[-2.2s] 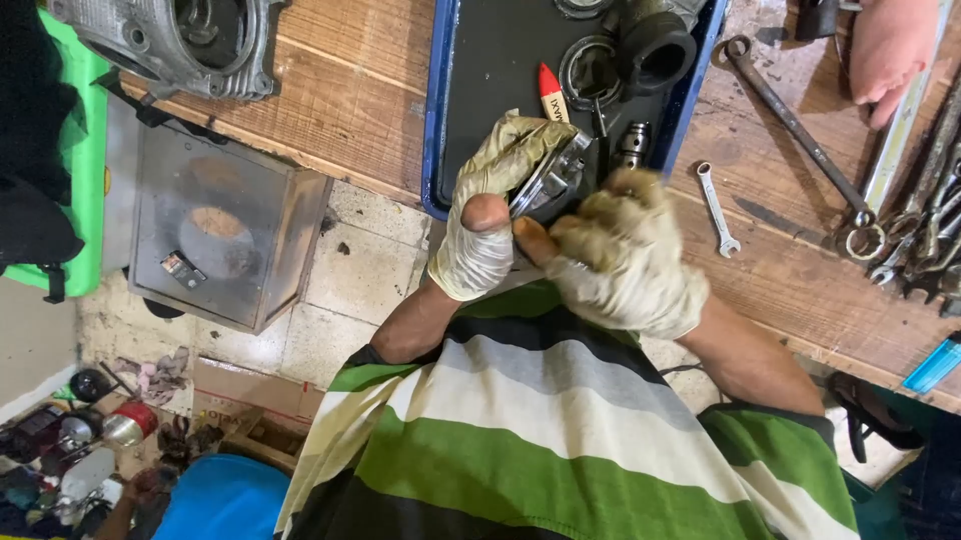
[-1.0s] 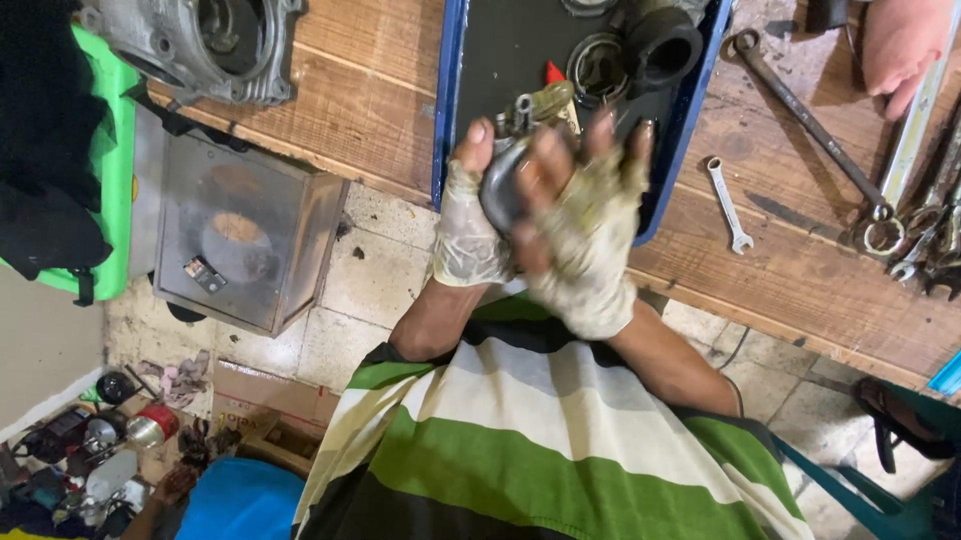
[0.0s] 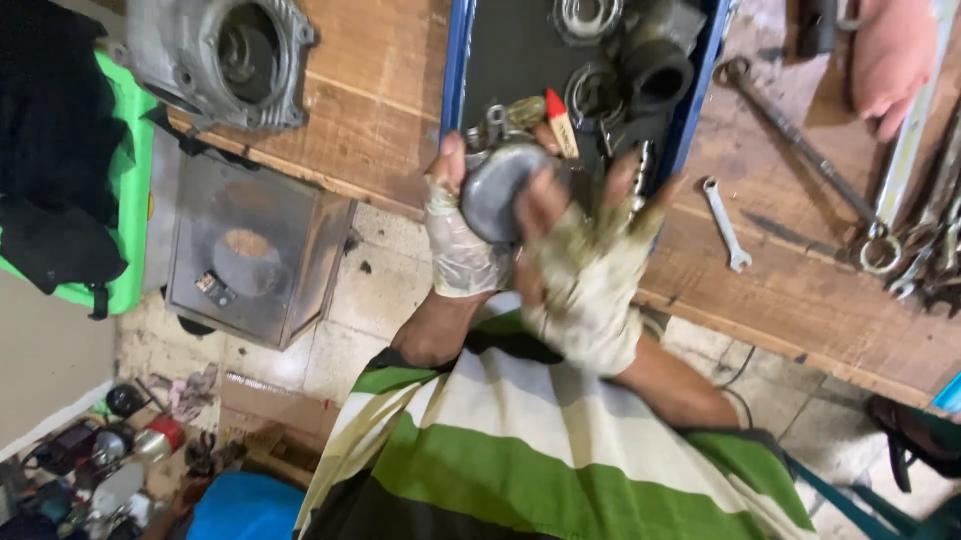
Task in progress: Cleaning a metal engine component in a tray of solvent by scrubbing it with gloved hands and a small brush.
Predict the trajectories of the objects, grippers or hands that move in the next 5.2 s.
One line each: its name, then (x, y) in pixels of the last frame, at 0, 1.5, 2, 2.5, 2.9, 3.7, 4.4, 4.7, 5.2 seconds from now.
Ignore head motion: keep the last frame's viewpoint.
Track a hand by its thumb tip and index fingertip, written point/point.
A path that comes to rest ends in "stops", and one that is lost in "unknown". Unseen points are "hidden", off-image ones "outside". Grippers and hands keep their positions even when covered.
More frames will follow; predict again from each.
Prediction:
round silver metal engine cover: (506, 192) (509, 190) (509, 191) (515, 189) (499, 160) (531, 167) (551, 178) (556, 182) (548, 188)
dark piece of sandpaper: hidden hidden hidden hidden (627, 179) (570, 185) (590, 222) stops
left hand: (449, 142)/(523, 139) (455, 133)/(527, 130) (461, 133)/(495, 130) (463, 133)/(542, 128) (426, 124)/(511, 69) (493, 121)/(542, 102) (528, 137)/(545, 119) (531, 151)/(547, 124) (553, 178)/(534, 133)
right hand: (528, 235)/(531, 195) (511, 226)/(535, 179) (534, 225)/(526, 173) (498, 225)/(485, 164) (633, 207)/(628, 146) (549, 215)/(579, 142) (543, 218)/(586, 213) (559, 208)/(599, 208) (552, 204)/(596, 203)

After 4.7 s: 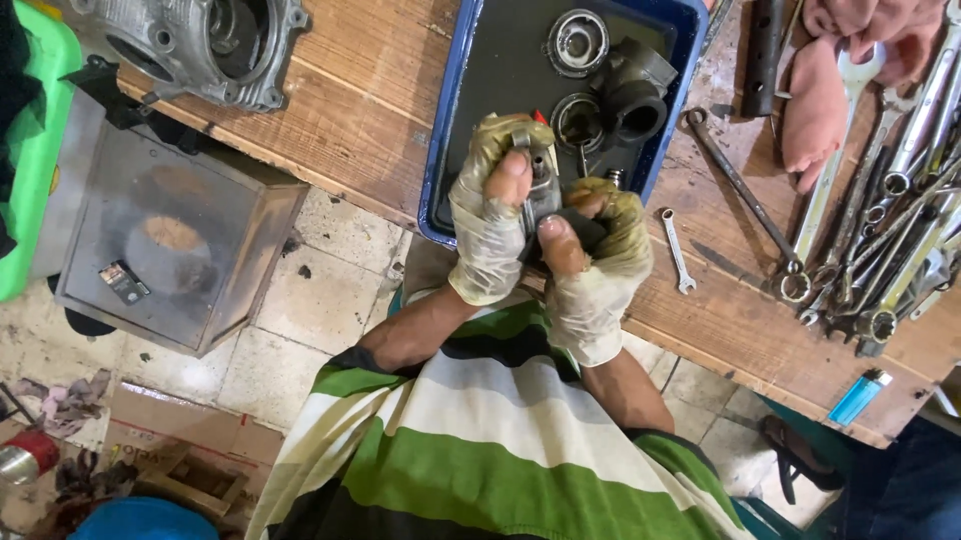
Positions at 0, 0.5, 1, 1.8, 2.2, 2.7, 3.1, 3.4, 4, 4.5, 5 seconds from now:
round silver metal engine cover: (539, 191) (533, 195) (536, 195) (555, 199) (547, 204) (550, 198) (546, 199) (548, 203) (553, 216) (548, 220) (527, 204)
dark piece of sandpaper: (580, 229) (579, 229) (578, 239) (591, 223) (583, 211) (583, 210) (577, 218) (578, 223) (585, 239) (571, 252) (575, 213)
left hand: (519, 159)/(534, 135) (539, 186)/(524, 142) (517, 160)/(536, 138) (543, 155)/(560, 159) (548, 156)/(560, 152) (555, 160)/(561, 157) (544, 163)/(553, 168) (551, 171)/(557, 178) (533, 178)/(553, 158) (519, 210)/(550, 175) (509, 200)/(537, 174)
right hand: (548, 213)/(581, 218) (541, 209)/(580, 212) (538, 215)/(574, 228) (567, 224)/(590, 211) (558, 207)/(577, 204) (550, 199)/(579, 193) (544, 204)/(571, 191) (549, 214)/(575, 198) (565, 225)/(577, 205) (584, 216)/(575, 204) (547, 212)/(567, 190)

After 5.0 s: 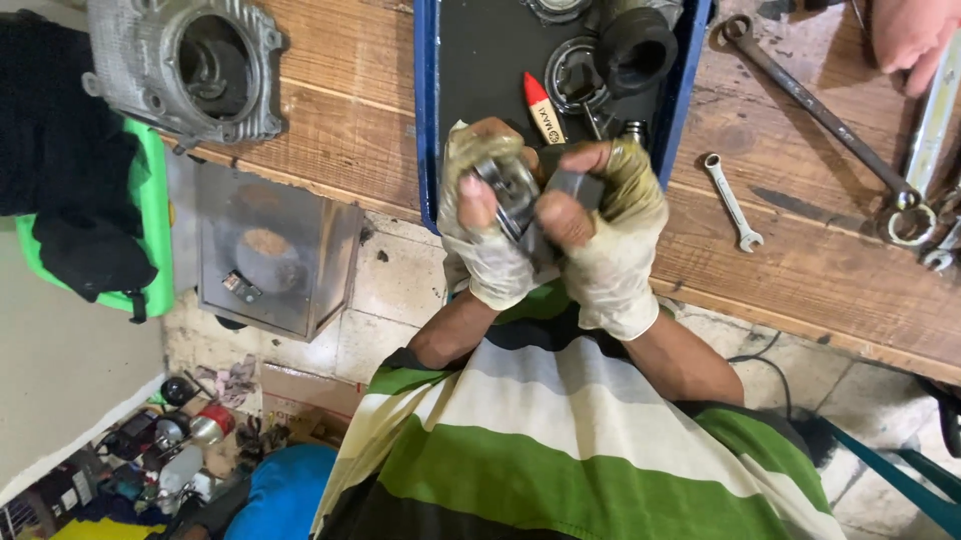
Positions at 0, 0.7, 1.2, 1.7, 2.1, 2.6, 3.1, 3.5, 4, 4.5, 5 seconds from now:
round silver metal engine cover: (510, 195) (507, 190) (506, 194) (515, 190) (521, 181) (517, 202) (497, 180) (498, 194) (494, 183) (508, 170) (520, 174)
dark piece of sandpaper: (571, 195) (532, 238) (537, 245) (541, 233) (541, 238) (576, 207) hidden hidden hidden (543, 199) (558, 218)
left hand: (485, 198)/(523, 157) (447, 163)/(502, 144) (548, 219)/(464, 186) (467, 192)/(440, 127) (500, 157)/(550, 145) (476, 162)/(526, 147) (436, 155)/(505, 133) (433, 164)/(491, 127) (430, 156)/(517, 122) (470, 115)/(501, 81) (501, 135)/(514, 102)
right hand: (532, 202)/(565, 167) (527, 210)/(554, 179) (512, 231)/(535, 178) (518, 200)/(544, 181) (508, 227)/(542, 194) (546, 180)/(586, 178) (475, 294)/(495, 198) (482, 285)/(500, 173) (500, 263)/(507, 195) (506, 231)/(536, 132) (503, 212)/(536, 191)

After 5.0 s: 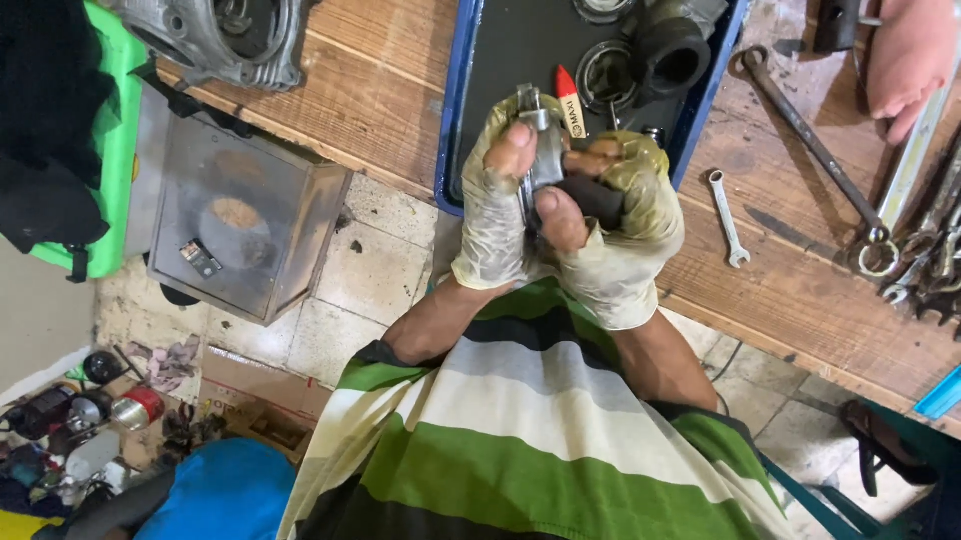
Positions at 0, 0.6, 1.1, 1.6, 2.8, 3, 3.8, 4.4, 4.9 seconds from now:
round silver metal engine cover: (542, 162) (563, 170) (560, 170) (558, 172) (498, 146) (487, 144) (541, 150) (561, 158) (570, 154)
dark piece of sandpaper: (589, 199) (621, 182) (610, 205) (615, 219) hidden hidden (589, 197) (602, 196) (594, 228)
left hand: (533, 119)/(546, 93) (550, 135)/(546, 101) (545, 131)/(546, 103) (546, 129)/(558, 107) (474, 128)/(534, 129) (459, 104)/(508, 96) (490, 127)/(513, 81) (534, 126)/(544, 101) (546, 130)/(533, 90)
right hand: (538, 187)/(569, 172) (574, 160)/(610, 155) (561, 174)/(592, 187) (547, 204)/(591, 201) (595, 129)/(574, 120) (557, 151)/(560, 139) (561, 192)/(569, 178) (550, 189)/(588, 178) (560, 204)/(590, 198)

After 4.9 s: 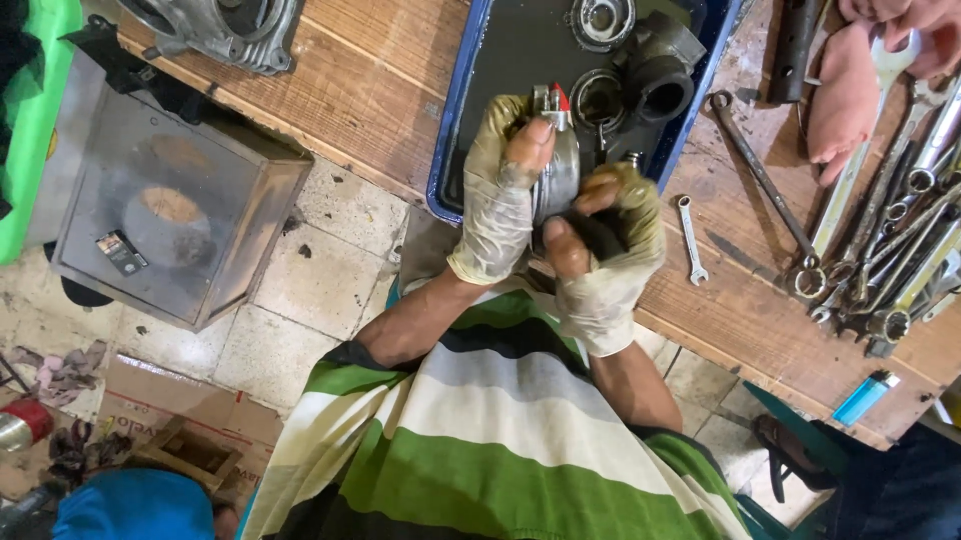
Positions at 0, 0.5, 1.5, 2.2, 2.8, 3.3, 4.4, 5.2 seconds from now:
round silver metal engine cover: (556, 168) (566, 171) (573, 172) (555, 191) (552, 177) (575, 179) (565, 191) (543, 195)
dark piece of sandpaper: (595, 235) (610, 236) (653, 214) (634, 179) (598, 236) (616, 229) (641, 202) (589, 207)
left hand: (536, 142)/(523, 104) (564, 142)/(565, 115) (571, 158)/(577, 134) (540, 157)/(559, 129) (533, 117)/(567, 122) (546, 124)/(580, 147) (555, 173)/(566, 143) (538, 166)/(587, 146)
right hand: (564, 210)/(592, 206) (571, 203)/(610, 203) (595, 186)/(619, 198) (642, 164)/(627, 141) (560, 205)/(593, 209) (572, 211)/(592, 205) (583, 189)/(615, 195) (595, 220)/(590, 161)

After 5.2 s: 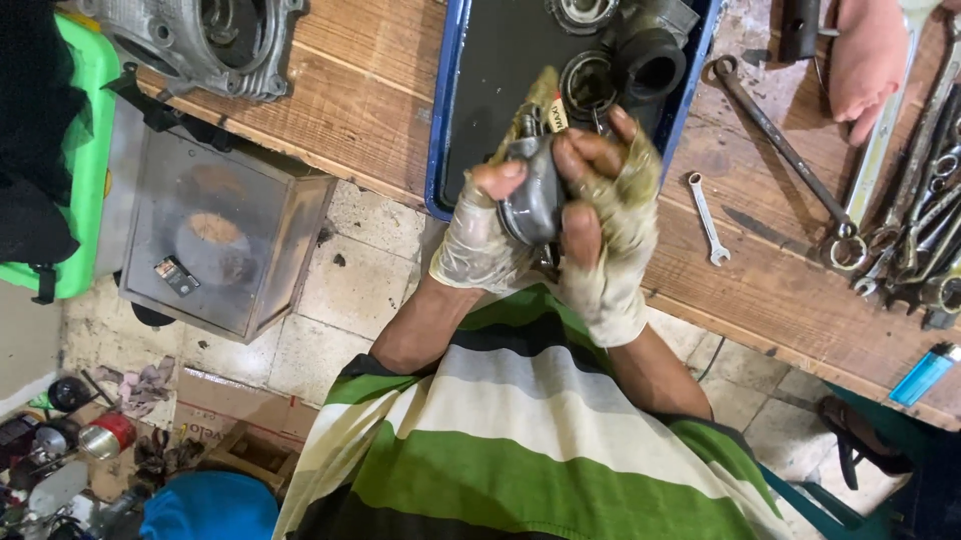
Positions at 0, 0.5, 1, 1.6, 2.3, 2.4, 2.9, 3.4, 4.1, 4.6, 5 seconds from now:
round silver metal engine cover: (532, 192) (527, 194) (506, 195) (501, 197) (519, 186) (528, 197) (515, 176) (534, 193) (527, 187) (535, 210) (529, 195)
dark piece of sandpaper: (568, 202) (548, 216) (530, 229) hidden hidden hidden hidden (564, 210) (547, 222) (581, 209) (555, 219)
left hand: (522, 165)/(574, 138) (491, 167)/(543, 141) (476, 160)/(525, 137) (458, 140)/(527, 141) (474, 141)/(547, 136) (488, 148)/(539, 145) (468, 107)/(545, 130) (495, 140)/(519, 148) (499, 158)/(505, 121) (510, 180)/(509, 127) (497, 194)/(497, 126)
right hand: (575, 216)/(564, 156) (500, 289)/(516, 174) (513, 272)/(544, 162) (506, 298)/(504, 209) (497, 297)/(523, 192) (503, 288)/(524, 178) (494, 295)/(489, 226) (523, 216)/(575, 131) (511, 216)/(536, 145) (555, 196)/(553, 181) (536, 208)/(544, 165)

